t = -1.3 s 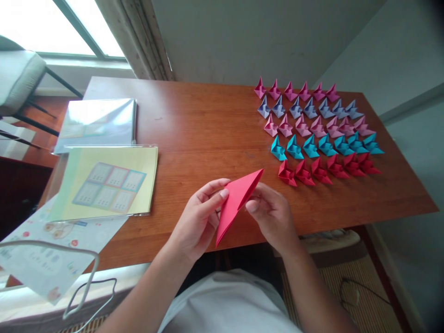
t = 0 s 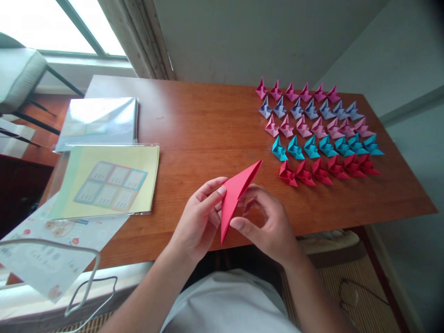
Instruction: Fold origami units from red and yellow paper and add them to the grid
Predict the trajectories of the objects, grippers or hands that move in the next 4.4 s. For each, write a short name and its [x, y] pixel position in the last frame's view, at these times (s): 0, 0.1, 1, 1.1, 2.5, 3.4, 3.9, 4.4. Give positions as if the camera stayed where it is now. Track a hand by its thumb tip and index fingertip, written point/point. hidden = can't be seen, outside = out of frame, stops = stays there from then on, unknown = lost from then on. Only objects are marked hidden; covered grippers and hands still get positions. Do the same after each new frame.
red folded origami paper: [235, 192] [235, 193] [251, 194] [249, 194] [253, 205] [248, 218] [240, 209] [243, 213]
left hand: [230, 188]/[228, 180] [229, 188]/[227, 179] [243, 201]/[241, 186] [252, 218]/[247, 185] [241, 211]/[248, 189] [244, 198]/[247, 190] [241, 203]/[238, 196] [245, 211]/[244, 212]
right hand: [227, 222]/[233, 202] [226, 223]/[231, 204] [245, 201]/[242, 194] [246, 201]/[238, 190] [245, 193]/[247, 173] [246, 199]/[238, 190] [262, 209]/[251, 184] [245, 196]/[242, 202]

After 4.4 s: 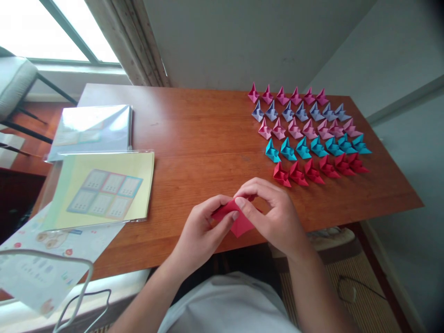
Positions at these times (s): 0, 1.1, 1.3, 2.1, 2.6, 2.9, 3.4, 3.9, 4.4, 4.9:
left hand: [240, 213]/[239, 215] [232, 205]/[232, 207] [234, 209]/[235, 211] [233, 210]/[238, 213] [232, 209]/[236, 212] [229, 205]/[232, 209] [229, 201]/[231, 207] [237, 208]/[232, 209] [233, 204]/[231, 203] [235, 207]/[238, 208]
right hand: [239, 199]/[236, 205] [242, 191]/[239, 197] [241, 191]/[239, 200] [242, 194]/[241, 203] [244, 194]/[244, 205] [245, 195]/[241, 203] [244, 195]/[245, 207] [244, 197]/[245, 208] [243, 198]/[244, 207] [235, 189]/[233, 198]

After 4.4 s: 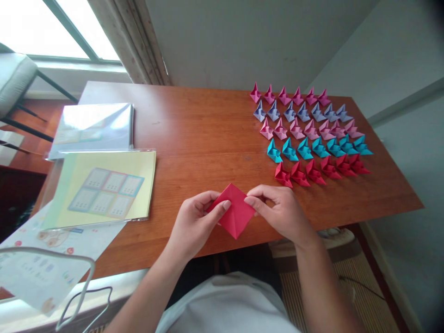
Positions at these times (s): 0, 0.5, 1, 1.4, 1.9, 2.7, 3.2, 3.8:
red folded origami paper: [234, 210] [240, 215] [242, 212] [233, 214] [219, 196] [224, 198] [228, 200] [227, 200]
left hand: [235, 204]/[234, 203] [237, 207]/[240, 208] [231, 204]/[237, 210] [236, 210]/[232, 214] [217, 191]/[214, 189] [215, 187]/[218, 172] [216, 205]/[228, 198] [217, 203]/[228, 198]
right hand: [246, 199]/[246, 207] [237, 189]/[235, 198] [241, 187]/[239, 193] [230, 193]/[230, 194] [225, 206]/[222, 203] [239, 191]/[239, 193] [251, 189]/[247, 192] [242, 200]/[229, 198]

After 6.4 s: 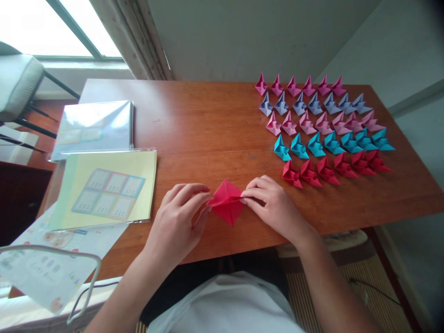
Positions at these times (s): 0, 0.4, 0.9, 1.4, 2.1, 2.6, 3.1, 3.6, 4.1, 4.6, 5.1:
left hand: [208, 205]/[215, 201] [230, 200]/[231, 200] [225, 197]/[227, 200] [223, 195]/[225, 180] [220, 191]/[224, 180] [220, 189]/[224, 180] [239, 222]/[236, 193] [247, 229]/[236, 195] [248, 229]/[235, 195] [251, 233]/[236, 196] [252, 234]/[236, 196]
right hand: [243, 199]/[240, 203] [244, 198]/[239, 201] [254, 194]/[250, 196] [239, 191]/[239, 197] [235, 185]/[241, 195] [236, 185]/[240, 194] [235, 185]/[240, 193] [230, 179]/[226, 181] [229, 177]/[226, 180] [229, 175]/[228, 176] [228, 171]/[230, 176]

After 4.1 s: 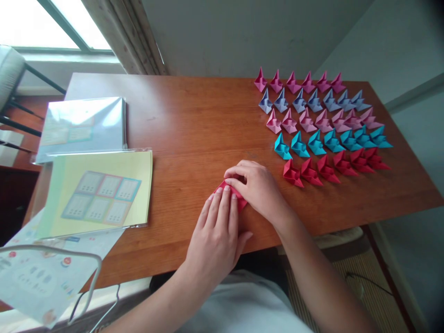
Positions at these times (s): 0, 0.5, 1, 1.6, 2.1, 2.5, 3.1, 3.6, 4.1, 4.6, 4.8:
left hand: [249, 230]/[236, 196] [253, 234]/[236, 197] [253, 235]/[237, 197] [252, 243]/[246, 208] [252, 235]/[237, 198] [254, 236]/[237, 198] [254, 235]/[238, 198] [255, 236]/[238, 198] [256, 236]/[247, 198] [257, 238]/[242, 199] [251, 237]/[238, 199]
right hand: [229, 178]/[226, 181] [229, 176]/[228, 176] [228, 172]/[230, 176] [228, 179]/[229, 181] [229, 179]/[229, 181] [231, 177]/[227, 181] [233, 178]/[228, 180] [256, 192]/[241, 187] [266, 207]/[250, 193] [262, 210]/[243, 197] [263, 210]/[243, 197]

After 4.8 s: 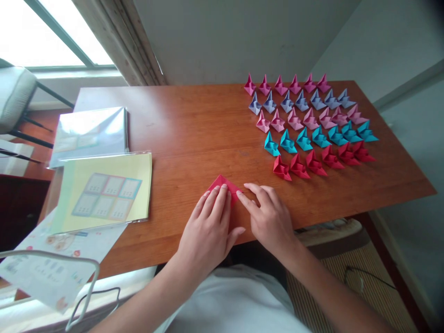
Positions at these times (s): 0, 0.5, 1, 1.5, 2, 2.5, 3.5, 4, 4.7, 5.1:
left hand: [243, 228]/[231, 194] [212, 229]/[206, 195] [229, 222]/[228, 195] [228, 221]/[225, 193] [223, 217]/[224, 192] [214, 208]/[221, 199] [215, 209]/[228, 199] [213, 207]/[229, 197] [221, 202]/[227, 200] [220, 205]/[229, 203]
right hand: [254, 204]/[236, 193] [254, 205]/[237, 193] [252, 207]/[235, 193] [241, 196]/[243, 183] [237, 192]/[235, 193] [217, 224]/[208, 217] [239, 192]/[232, 185] [239, 201]/[228, 198] [234, 196]/[229, 198] [237, 204]/[228, 203]

